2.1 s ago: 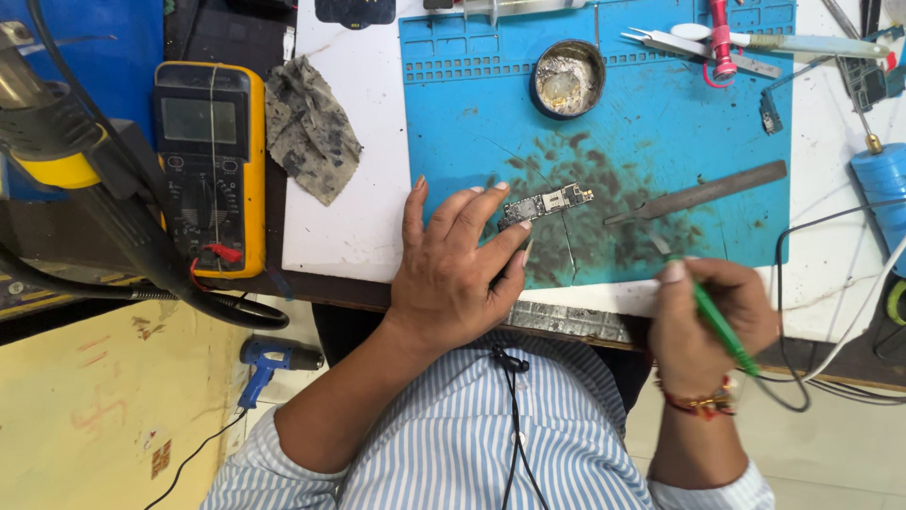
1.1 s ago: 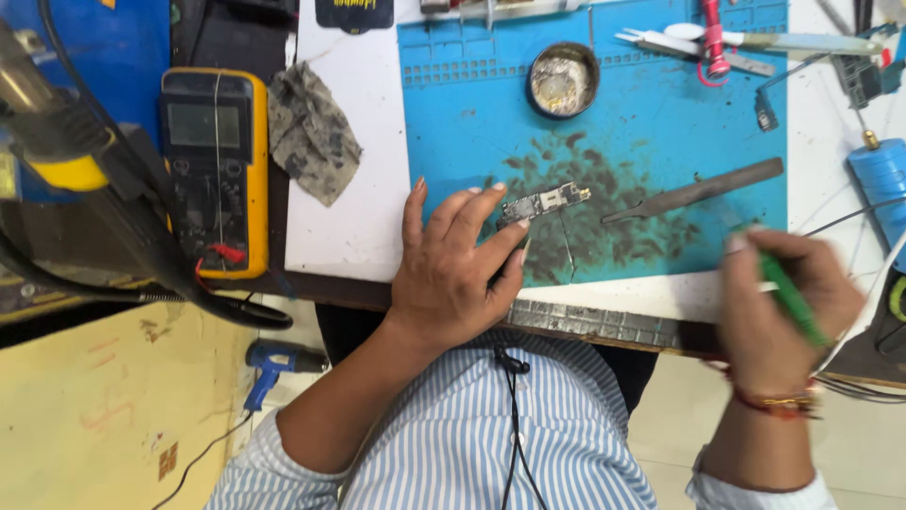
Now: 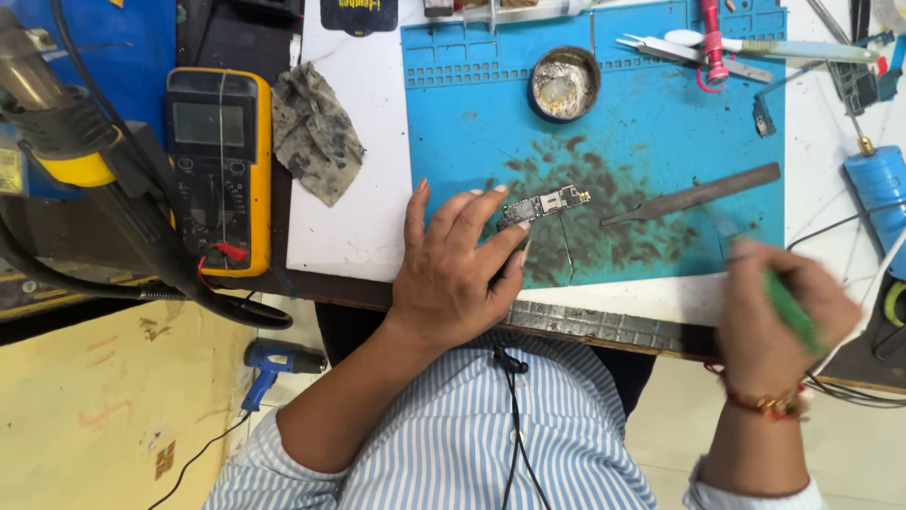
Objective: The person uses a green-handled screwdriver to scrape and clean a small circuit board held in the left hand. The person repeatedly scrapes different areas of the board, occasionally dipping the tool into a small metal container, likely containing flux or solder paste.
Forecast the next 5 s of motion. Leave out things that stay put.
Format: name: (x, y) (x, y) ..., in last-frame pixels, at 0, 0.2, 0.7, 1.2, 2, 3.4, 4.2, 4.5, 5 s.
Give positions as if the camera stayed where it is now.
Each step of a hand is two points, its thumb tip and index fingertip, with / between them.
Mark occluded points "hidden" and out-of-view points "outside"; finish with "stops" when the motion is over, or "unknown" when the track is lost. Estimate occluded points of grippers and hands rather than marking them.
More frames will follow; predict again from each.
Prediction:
green-handled soldering iron: (786, 302) (786, 289) (731, 302) (640, 267) (633, 277) (618, 282) stops
right hand: (742, 244)/(744, 251) (729, 246)/(746, 243) (692, 252)/(699, 245) (603, 233)/(615, 223) (595, 242)/(608, 236) (579, 247)/(591, 248) stops

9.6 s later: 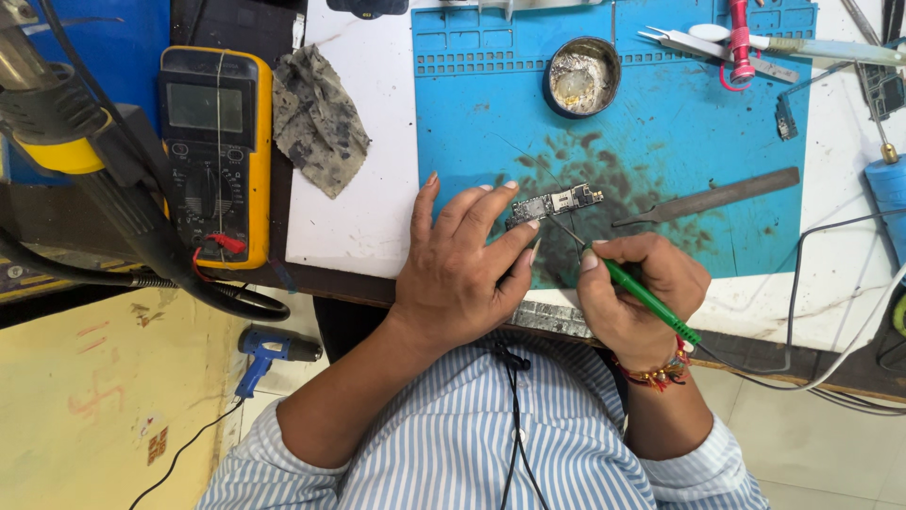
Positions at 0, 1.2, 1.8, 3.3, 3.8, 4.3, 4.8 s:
green-handled soldering iron: (636, 288) (637, 288) (696, 264) (667, 247) stops
metal tweezers: (725, 54) (725, 54) (725, 54) hidden (867, 7) (667, 105) (648, 109)
right hand: (594, 251)/(607, 250) (594, 250)/(606, 250) (662, 225)/(677, 223) (692, 47)/(690, 32) outside (592, 103)/(606, 90) (588, 112)/(596, 95)

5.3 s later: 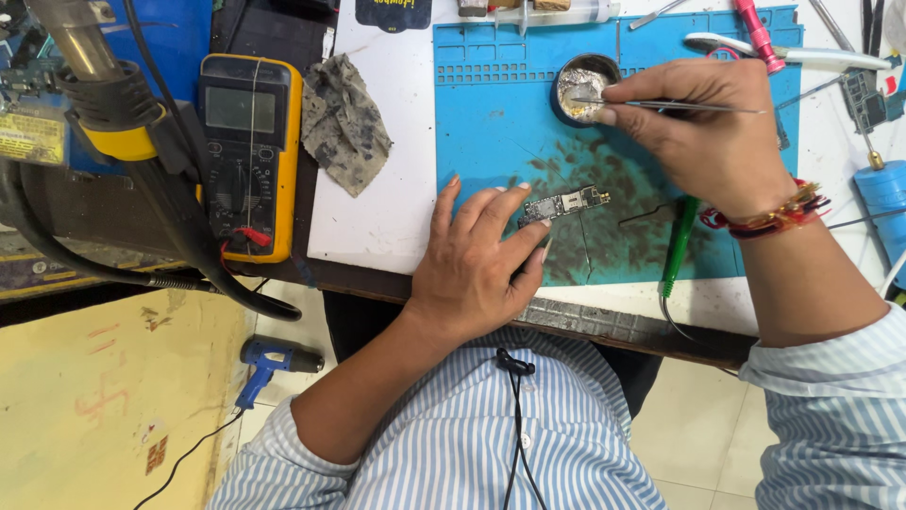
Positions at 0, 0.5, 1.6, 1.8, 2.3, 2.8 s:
metal tweezers: (668, 105) (665, 107) (697, 96) (709, 118) (651, 278) (602, 266)
left hand: (537, 259)/(539, 226) (537, 258)/(539, 227) (539, 257)/(540, 227) (541, 257)/(541, 225) (574, 236)/(585, 214) (565, 235)/(580, 215)
right hand: (608, 114)/(614, 100) (608, 119)/(616, 98) (629, 101)/(635, 84) (642, 114)/(658, 95) (590, 234)/(620, 238) (593, 284)/(629, 249)

